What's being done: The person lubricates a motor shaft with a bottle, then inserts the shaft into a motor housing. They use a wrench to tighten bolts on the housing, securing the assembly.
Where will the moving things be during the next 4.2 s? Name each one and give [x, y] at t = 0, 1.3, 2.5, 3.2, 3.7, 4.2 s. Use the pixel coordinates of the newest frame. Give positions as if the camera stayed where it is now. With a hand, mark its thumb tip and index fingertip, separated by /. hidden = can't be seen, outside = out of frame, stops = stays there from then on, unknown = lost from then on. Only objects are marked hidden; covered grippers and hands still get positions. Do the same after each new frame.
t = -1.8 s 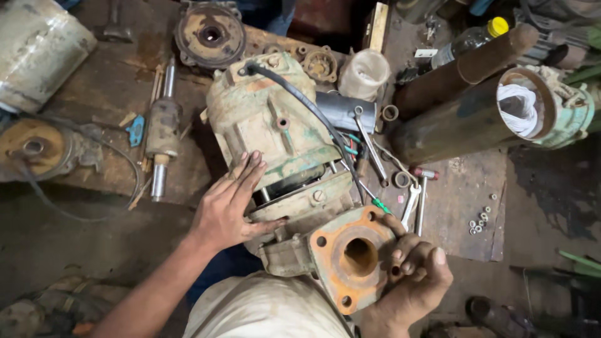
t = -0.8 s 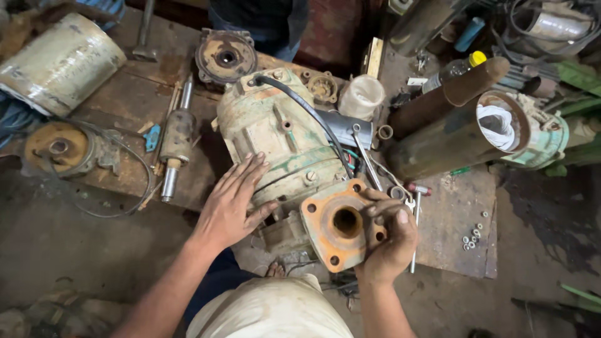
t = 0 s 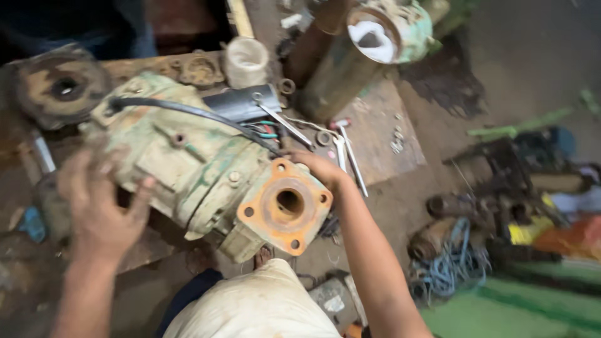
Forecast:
small steel nut: hidden hidden [268, 111] [268, 111] [352, 124] [425, 135]
left hand: [154, 178]/[123, 154] [108, 80]/[147, 76] [39, 170]/[32, 150] [141, 270]/[132, 267] unknown
right hand: [291, 158]/[281, 156] [319, 171]/[324, 154] [303, 82]/[297, 75] [401, 156]/[405, 150] [366, 164]/[374, 151] [394, 147]/[398, 143]

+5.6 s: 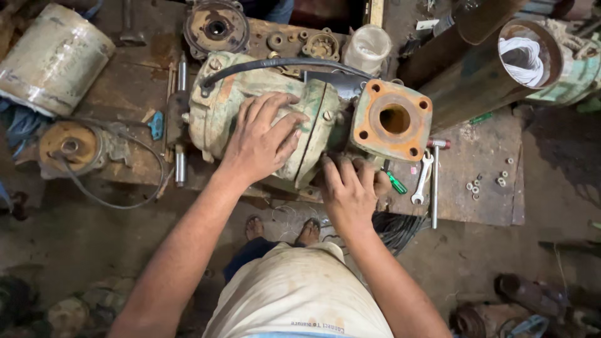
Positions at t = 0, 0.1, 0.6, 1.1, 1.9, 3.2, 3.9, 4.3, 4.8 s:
left hand: [295, 135]/[300, 119] [293, 131]/[296, 115] [297, 130]/[302, 116] [299, 131]/[302, 117] [317, 156]/[322, 156] [308, 169]/[323, 156] [307, 177]/[319, 163] stops
right hand: [326, 178]/[325, 156] [325, 180]/[326, 159] [331, 177]/[328, 164] [335, 175]/[338, 170] [327, 175]/[336, 169] [304, 189]/[324, 169] [298, 199]/[325, 177] [298, 195]/[319, 175] [302, 191]/[321, 177]

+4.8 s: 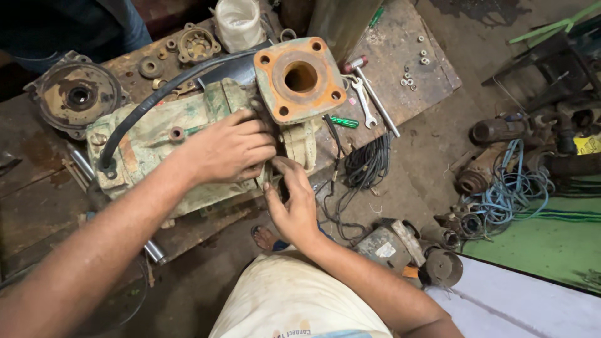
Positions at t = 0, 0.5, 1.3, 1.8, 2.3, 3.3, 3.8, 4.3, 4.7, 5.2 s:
left hand: [260, 171]/[268, 152] [259, 173]/[272, 152] [257, 159]/[269, 141] [260, 158]/[270, 143] [258, 160]/[269, 142] [259, 160]/[271, 145] [259, 159]/[264, 151] [258, 158]/[266, 146] [258, 160]/[268, 148] [252, 158]/[264, 146]
right hand: [268, 185]/[276, 161] [268, 189]/[273, 164] [278, 191]/[278, 176] [278, 190]/[273, 178] [278, 187]/[279, 179] [276, 189]/[279, 181] [271, 188]/[274, 181] [274, 188]/[276, 179] [277, 189]/[277, 180] [285, 194]/[280, 180]

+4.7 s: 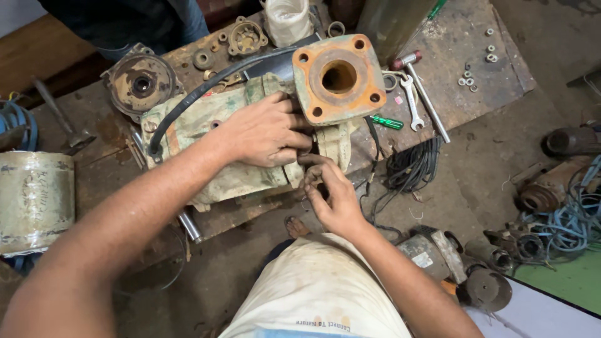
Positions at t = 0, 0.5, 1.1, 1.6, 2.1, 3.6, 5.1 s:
small steel nut: hidden hidden hidden hidden hidden [458, 93] [324, 163]
left hand: [294, 157]/[305, 146] [289, 155]/[301, 143] [294, 155]/[308, 140] [299, 154]/[307, 144] [294, 158]/[305, 145] [217, 136]/[214, 132] [253, 112]/[243, 101]
right hand: [310, 188]/[311, 179] [318, 193]/[314, 179] [312, 195]/[312, 182] [322, 190]/[316, 177] [324, 199]/[320, 186] [457, 99]/[461, 89] [328, 168]/[330, 157]

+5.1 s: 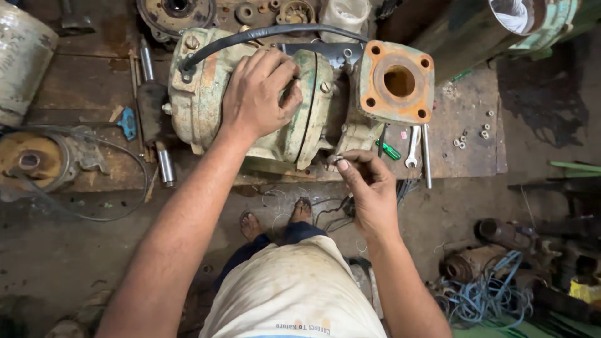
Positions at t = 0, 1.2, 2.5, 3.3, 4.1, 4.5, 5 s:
left hand: [296, 84]/[290, 70] [295, 89]/[293, 76] [295, 89]/[293, 76] [297, 90]/[292, 79] [292, 85]/[289, 71] [287, 80]/[283, 63] [279, 82]/[273, 73]
right hand: [341, 165]/[344, 157] [323, 148]/[330, 141] [325, 149]/[329, 135] [339, 155]/[332, 134] [335, 155]/[327, 134] [329, 145]/[325, 129] [336, 162]/[331, 138]

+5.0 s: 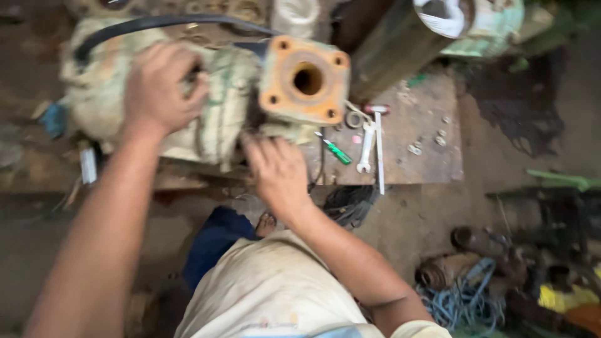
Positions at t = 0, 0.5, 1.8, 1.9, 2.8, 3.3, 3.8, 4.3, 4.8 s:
left hand: [199, 78]/[192, 68] [202, 89]/[190, 84] [214, 80]/[207, 60] [214, 80]/[207, 58] [217, 81]/[211, 62] [219, 81]/[213, 60] [219, 83]/[212, 66] [253, 147]/[254, 132] [250, 149]/[247, 132]
right hand: [259, 163]/[250, 138] [419, 141]/[434, 146] [258, 150]/[248, 130] [263, 151]/[251, 132] [261, 152]/[254, 132] [256, 148]/[254, 131] [249, 145]/[255, 132] [274, 206]/[284, 177] [409, 162]/[412, 162]

